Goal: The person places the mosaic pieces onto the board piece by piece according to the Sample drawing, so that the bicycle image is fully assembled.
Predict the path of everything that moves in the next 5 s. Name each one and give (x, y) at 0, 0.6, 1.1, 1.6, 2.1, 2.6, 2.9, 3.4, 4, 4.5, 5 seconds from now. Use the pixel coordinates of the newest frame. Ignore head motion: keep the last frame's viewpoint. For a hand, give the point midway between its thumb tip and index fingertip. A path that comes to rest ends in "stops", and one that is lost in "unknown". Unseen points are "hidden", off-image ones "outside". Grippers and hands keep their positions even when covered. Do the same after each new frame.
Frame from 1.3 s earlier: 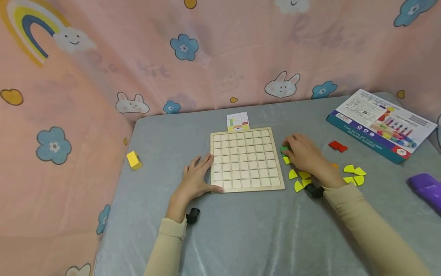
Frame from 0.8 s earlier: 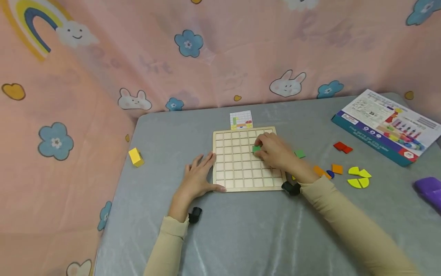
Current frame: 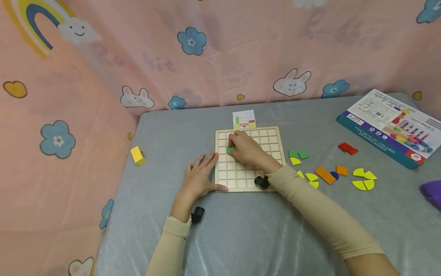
green square tile: (294, 154) (294, 154) (294, 154) (295, 154) (273, 141) (247, 143) (232, 152) (231, 158) stops
right hand: (236, 151) (254, 149) (292, 150) (299, 154) (279, 141) (254, 143) (240, 151) (237, 157) (255, 155) (286, 154) (300, 161)

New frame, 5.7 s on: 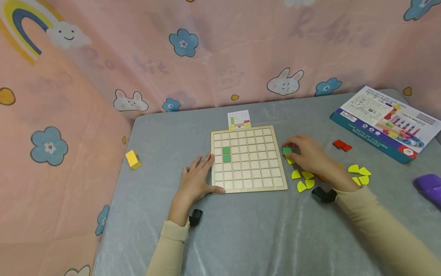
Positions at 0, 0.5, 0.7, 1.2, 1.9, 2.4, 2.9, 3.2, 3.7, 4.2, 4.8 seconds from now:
green square tile: (287, 150) (244, 156) (235, 162) (228, 164) stops
yellow quarter-circle tile: (290, 161) (290, 161) (290, 161) (290, 161) (290, 161) (290, 161) (292, 160) (282, 153) (250, 148) (236, 149) (234, 150)
right hand: (288, 152) (248, 158) (239, 163) (232, 166) (258, 157) (288, 157) (294, 161) (287, 154) (257, 148) (242, 147) (241, 149)

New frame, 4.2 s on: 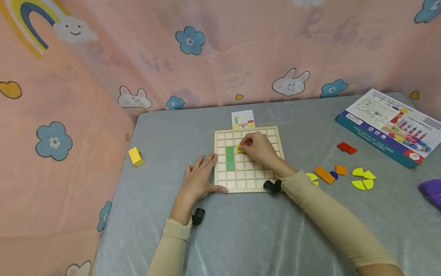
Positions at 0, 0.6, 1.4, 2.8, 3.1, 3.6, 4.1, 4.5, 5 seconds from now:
yellow quarter-circle tile: hidden hidden hidden (257, 168) (237, 171) (222, 174) stops
right hand: (245, 147) (245, 149) (281, 162) (261, 166) (243, 169) (226, 172) (227, 175) (234, 175) (271, 173)

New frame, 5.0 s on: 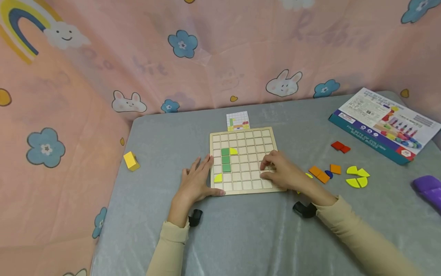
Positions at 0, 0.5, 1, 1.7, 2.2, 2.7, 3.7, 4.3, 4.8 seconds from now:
yellow quarter-circle tile: (309, 176) (309, 176) (307, 176) (270, 168) (235, 174) (226, 177) stops
yellow quarter-circle tile: (300, 188) (300, 188) (300, 188) (300, 188) (300, 188) (300, 188) hidden (300, 186) (293, 180)
right hand: (267, 173) (298, 176) (308, 177) (273, 169) (241, 173) (233, 177) (269, 179) (297, 185) (292, 182)

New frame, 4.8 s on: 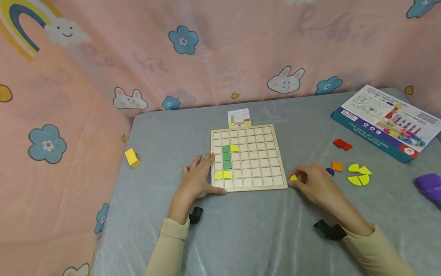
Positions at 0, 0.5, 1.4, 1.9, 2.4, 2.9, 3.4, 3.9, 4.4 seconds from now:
yellow quarter-circle tile: (294, 178) (250, 181) (219, 184) stops
yellow quarter-circle tile: (310, 184) (310, 184) (310, 184) (310, 184) (310, 184) (311, 184) (296, 181) (257, 181) (230, 183)
right hand: (293, 180) (253, 179) (226, 183) (234, 179) (276, 180) (309, 185) (294, 182) (261, 182) (237, 182)

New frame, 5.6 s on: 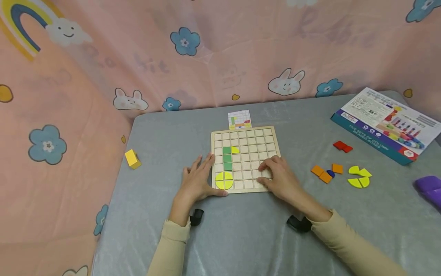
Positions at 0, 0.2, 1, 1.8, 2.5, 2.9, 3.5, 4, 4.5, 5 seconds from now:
orange square tile: (317, 170) (317, 170) (318, 170) (271, 168) (239, 175) stops
orange square tile: (325, 177) (325, 177) (325, 177) (325, 177) (325, 177) (325, 177) (325, 177) (326, 178) (325, 178) (290, 172)
right hand: (264, 175) (285, 169) (320, 170) (274, 169) (243, 176) (244, 176) (291, 175) (323, 179) (323, 178) (290, 173)

